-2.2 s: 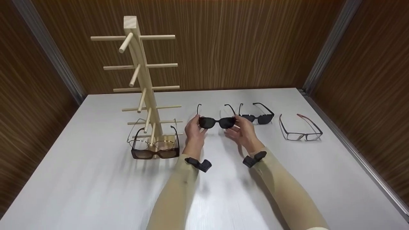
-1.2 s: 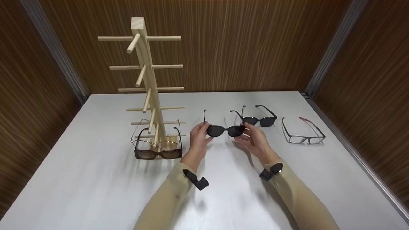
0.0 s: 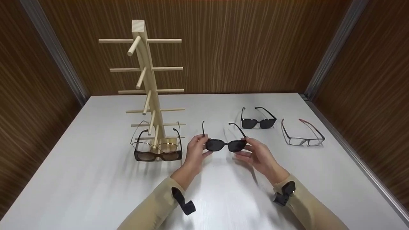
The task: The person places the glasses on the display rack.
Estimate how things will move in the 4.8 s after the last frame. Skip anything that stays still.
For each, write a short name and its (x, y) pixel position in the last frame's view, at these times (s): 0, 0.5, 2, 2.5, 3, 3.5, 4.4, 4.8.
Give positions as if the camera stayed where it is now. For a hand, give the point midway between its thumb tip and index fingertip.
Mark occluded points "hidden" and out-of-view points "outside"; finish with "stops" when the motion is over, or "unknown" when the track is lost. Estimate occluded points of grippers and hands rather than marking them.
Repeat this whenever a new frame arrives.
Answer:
black rounded sunglasses: (226, 144) (226, 149) (215, 156) (200, 155) (183, 151) (169, 149) (150, 136) (150, 130)
left hand: (212, 134) (211, 139) (194, 147) (176, 148) (158, 144) (143, 140) (126, 127) (128, 121)
right hand: (247, 138) (248, 143) (242, 145) (228, 140) (212, 138) (199, 134) (181, 125) (181, 119)

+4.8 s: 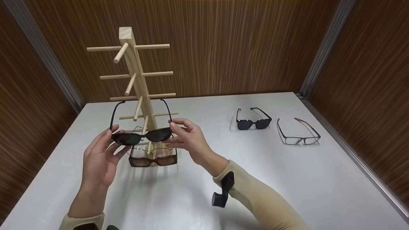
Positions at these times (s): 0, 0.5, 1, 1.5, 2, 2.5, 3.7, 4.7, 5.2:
left hand: (120, 127) (121, 126) (122, 128) (117, 131) (104, 135) (102, 144) (135, 166) (179, 172) (196, 166)
right hand: (173, 123) (173, 123) (174, 124) (179, 124) (189, 126) (196, 133) (210, 150) (226, 151) (236, 147)

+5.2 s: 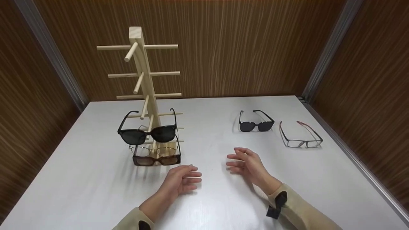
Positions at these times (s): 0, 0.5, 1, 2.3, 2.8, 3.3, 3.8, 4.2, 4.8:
black square sunglasses: (256, 125) (256, 125) (256, 125) (256, 125) (256, 125) (256, 124) (254, 128) (252, 128) (249, 130)
left hand: (199, 166) (209, 162) (220, 152) (239, 129) (240, 122) (238, 120) (243, 122) (240, 122) (238, 125)
right hand: (238, 149) (250, 146) (261, 142) (276, 129) (278, 123) (275, 118) (271, 121) (269, 123) (268, 125)

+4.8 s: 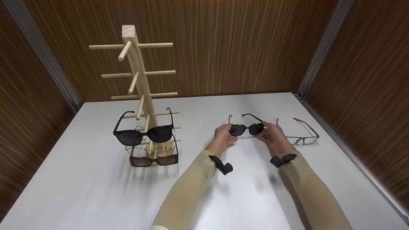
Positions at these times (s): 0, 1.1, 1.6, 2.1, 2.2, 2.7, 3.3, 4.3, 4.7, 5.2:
black square sunglasses: (247, 128) (243, 131) (242, 133) (239, 136) (239, 136) (237, 138) (234, 139) (234, 138) (232, 138) (227, 139)
left hand: (235, 123) (228, 124) (227, 124) (227, 127) (227, 128) (225, 130) (221, 131) (219, 129) (215, 129) (209, 131)
right hand: (265, 123) (260, 125) (262, 121) (259, 123) (259, 123) (258, 125) (253, 128) (254, 126) (253, 126) (250, 124)

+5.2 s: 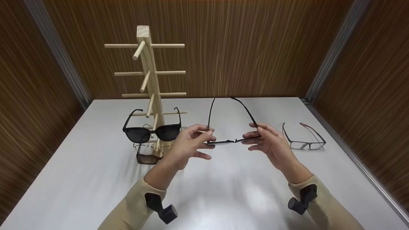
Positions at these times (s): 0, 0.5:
left hand: (216, 131) (208, 130)

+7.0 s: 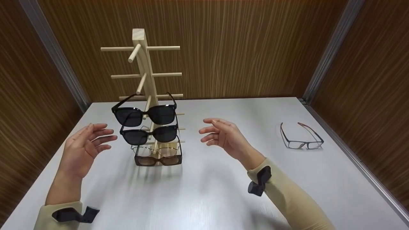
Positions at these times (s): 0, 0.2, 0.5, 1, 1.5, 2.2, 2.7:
left hand: (105, 126) (106, 131) (113, 140) (121, 151) (131, 160) (157, 174) (175, 174)
right hand: (210, 121) (210, 127) (212, 136) (219, 144) (225, 149) (238, 153) (250, 153)

